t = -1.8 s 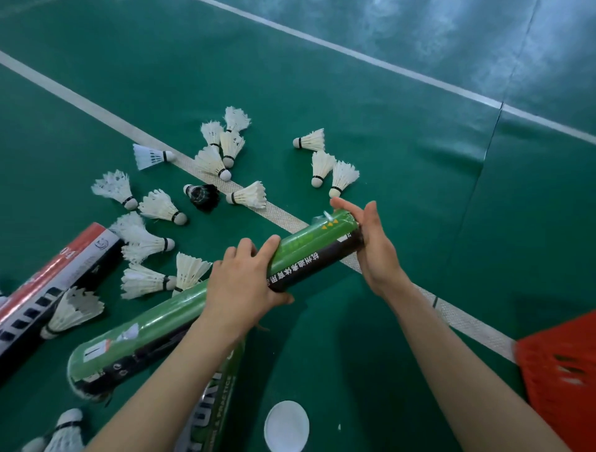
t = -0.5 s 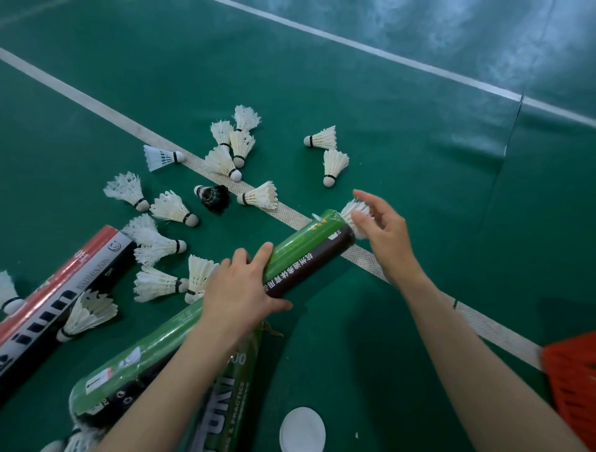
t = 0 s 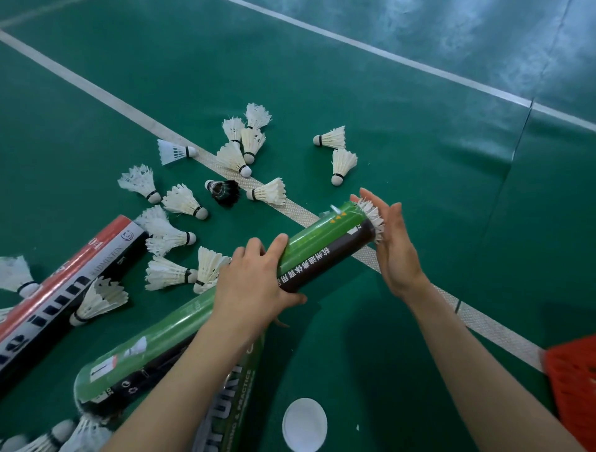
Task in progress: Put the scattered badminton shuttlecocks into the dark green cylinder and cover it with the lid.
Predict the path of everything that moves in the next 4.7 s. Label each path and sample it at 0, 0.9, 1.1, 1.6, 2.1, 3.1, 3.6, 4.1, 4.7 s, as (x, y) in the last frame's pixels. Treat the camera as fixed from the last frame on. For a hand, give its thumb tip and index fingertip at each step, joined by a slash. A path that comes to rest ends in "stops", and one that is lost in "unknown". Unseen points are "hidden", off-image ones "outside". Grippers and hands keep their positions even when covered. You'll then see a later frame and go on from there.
green and black tube: (223, 306) (219, 313) (185, 331) (185, 337) (195, 337) (248, 311) (223, 318) (249, 316) (238, 316)
white round lid: (304, 425) (304, 425) (304, 425) (304, 425) (314, 391) (386, 237) (383, 239) (402, 235) hidden
white feather shuttlecock: (371, 220) (370, 232) (374, 276) (351, 325) stops
left hand: (311, 292)/(285, 227) (305, 308)/(292, 242) (283, 327)/(276, 259) (275, 342)/(272, 273) (282, 342)/(272, 273) (313, 328)/(300, 251) (304, 318)/(295, 248) (310, 321)/(302, 253) (308, 323)/(301, 253)
right hand: (391, 202)/(355, 192) (374, 227)/(368, 230) (384, 260)/(383, 270) (308, 393)/(315, 368) (315, 386)/(306, 369) (398, 215)/(358, 215) (385, 230)/(361, 210) (425, 206)/(387, 196) (376, 234)/(362, 209)

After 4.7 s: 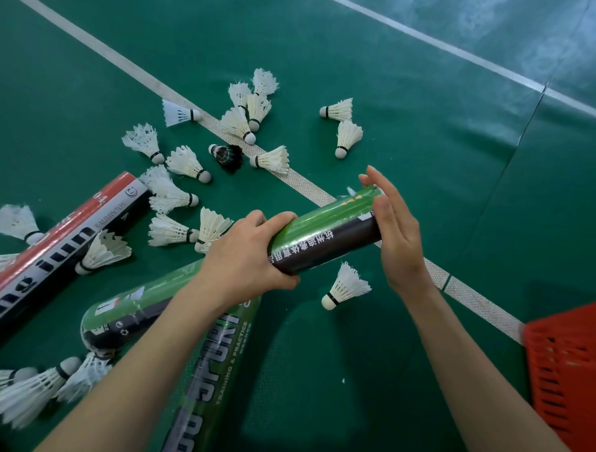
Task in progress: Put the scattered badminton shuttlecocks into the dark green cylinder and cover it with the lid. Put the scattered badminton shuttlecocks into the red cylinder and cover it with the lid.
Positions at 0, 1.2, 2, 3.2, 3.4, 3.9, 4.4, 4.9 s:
green and black tube: (237, 268) (273, 288) (295, 330) (327, 278) stops
green tube with barcode: (207, 377) (207, 377) (227, 361) (236, 312) stops
red tube: (67, 244) (67, 244) (67, 244) (17, 269) (22, 273) (50, 239) (137, 227) (158, 267)
white feather shuttlecock: (346, 286) (346, 286) (346, 286) (346, 286) (346, 286) (346, 286) (346, 286) (358, 315)
left hand: (303, 277)/(301, 212) (331, 279)/(289, 226) (284, 279)/(255, 254) (102, 224)/(62, 206) (85, 247)/(64, 233) (126, 233)/(99, 175) (181, 256)/(170, 195) (196, 297)/(212, 241)
right hand: (375, 196)/(363, 172) (337, 198)/(347, 198) (305, 226)/(341, 207) (183, 246)/(172, 221) (188, 249)/(181, 232) (197, 202)/(215, 168) (290, 212)/(284, 213) (353, 301)/(373, 292)

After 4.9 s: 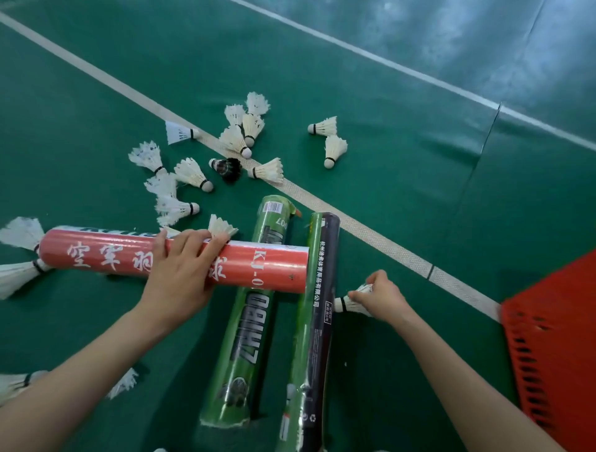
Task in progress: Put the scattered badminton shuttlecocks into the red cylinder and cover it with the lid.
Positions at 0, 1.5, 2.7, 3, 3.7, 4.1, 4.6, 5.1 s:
red tube: (177, 258) outside (251, 146) (271, 128) (262, 139) (259, 110) (231, 129) (219, 141)
white feather shuttlecock: (333, 150) (333, 150) (333, 151) (357, 111) hidden hidden hidden hidden
white feather shuttlecock: (324, 127) (324, 127) (324, 127) (324, 127) (324, 127) (324, 125) (324, 133) (322, 146)
left hand: (208, 290)/(223, 236) (161, 174)/(150, 118) (280, 185)/(262, 147) (285, 177)/(266, 133) (278, 185)/(272, 141) (276, 155)/(273, 120) (253, 173)/(245, 133) (251, 192)/(239, 148)
right hand: (350, 289)/(367, 281) (203, 97)/(227, 79) (328, 139)/(334, 140) (358, 99)/(361, 102) (344, 126)/(334, 131) (322, 120)/(321, 119) (333, 120)/(338, 117) (323, 125)/(314, 121)

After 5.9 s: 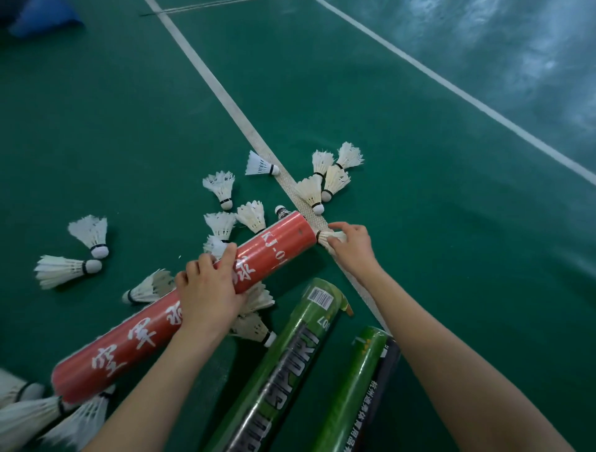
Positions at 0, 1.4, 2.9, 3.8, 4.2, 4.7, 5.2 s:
red tube: (186, 306) (229, 279) (217, 296) (189, 316) (223, 297) (171, 326) (161, 332)
white feather shuttlecock: (334, 182) (334, 182) hidden (354, 229) (353, 229) hidden hidden
black shuttlecock: (283, 212) (283, 212) (283, 212) (283, 212) (283, 212) (283, 212) (317, 217)
left hand: (259, 284)/(231, 238) (274, 287)/(276, 235) (274, 289)/(265, 234) (255, 299)/(242, 246) (278, 295)/(269, 239) (241, 298)/(217, 247) (234, 303)/(215, 255)
right hand: (330, 235)/(330, 223) (373, 220)/(339, 210) (345, 218)/(332, 212) (354, 218)/(358, 212) (360, 216)/(347, 210) (307, 208)/(293, 212) (323, 206)/(323, 209)

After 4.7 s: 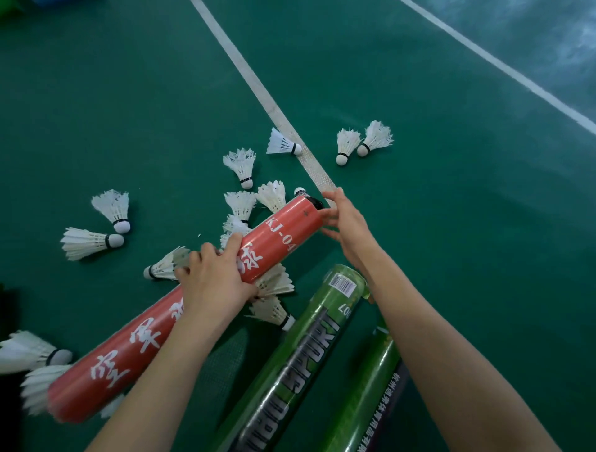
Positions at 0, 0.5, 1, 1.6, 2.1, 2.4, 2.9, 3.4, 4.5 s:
red tube: (189, 306) (179, 310) (226, 287) (184, 307) (143, 324) (153, 318) (212, 293) (234, 280) (105, 201)
black shuttlecock: (307, 197) (336, 201) (371, 225) hidden hidden hidden hidden hidden hidden
white feather shuttlecock: (272, 196) (272, 196) (272, 196) (272, 196) (272, 196) (298, 205) (399, 199) (412, 203) hidden
left hand: (260, 282)/(236, 228) (252, 286)/(235, 236) (283, 280)/(275, 223) (259, 277)/(237, 226) (222, 282)/(187, 235) (232, 280)/(200, 230) (280, 277)/(267, 220) (298, 274)/(291, 211) (168, 197)/(172, 128)
right hand: (332, 190)/(316, 194) (349, 189)/(348, 193) (362, 203)/(353, 198) (327, 188)/(316, 189) (272, 209)/(266, 173) (290, 211)/(309, 187) (401, 186)/(404, 192) (416, 190)/(414, 170) (229, 84)/(248, 105)

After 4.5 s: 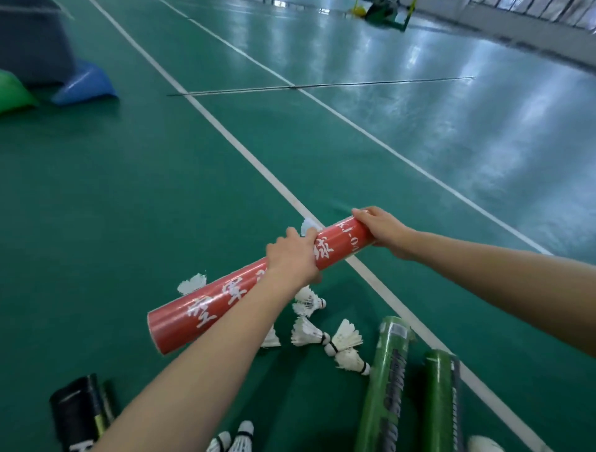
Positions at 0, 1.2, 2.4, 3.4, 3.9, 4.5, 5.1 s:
red tube: (263, 282) (350, 284) (332, 300) (315, 320) (332, 308) (307, 323) (310, 311)
white feather shuttlecock: hidden (389, 235) (393, 239) (378, 249) hidden hidden hidden
white feather shuttlecock: (357, 227) (357, 227) (357, 227) (385, 243) (392, 242) (360, 245) (337, 238)
left hand: (319, 276)/(314, 232) (374, 279)/(345, 252) (370, 286)/(349, 253) (358, 299)/(335, 266) (372, 294)/(349, 258) (348, 295)/(318, 265) (339, 292)/(305, 270)
right hand: (353, 208)/(353, 217) (393, 234)/(390, 237) (402, 226)/(381, 229) (389, 234)/(392, 231) (407, 223)/(386, 231) (352, 235)/(343, 235) (322, 243)/(312, 232)

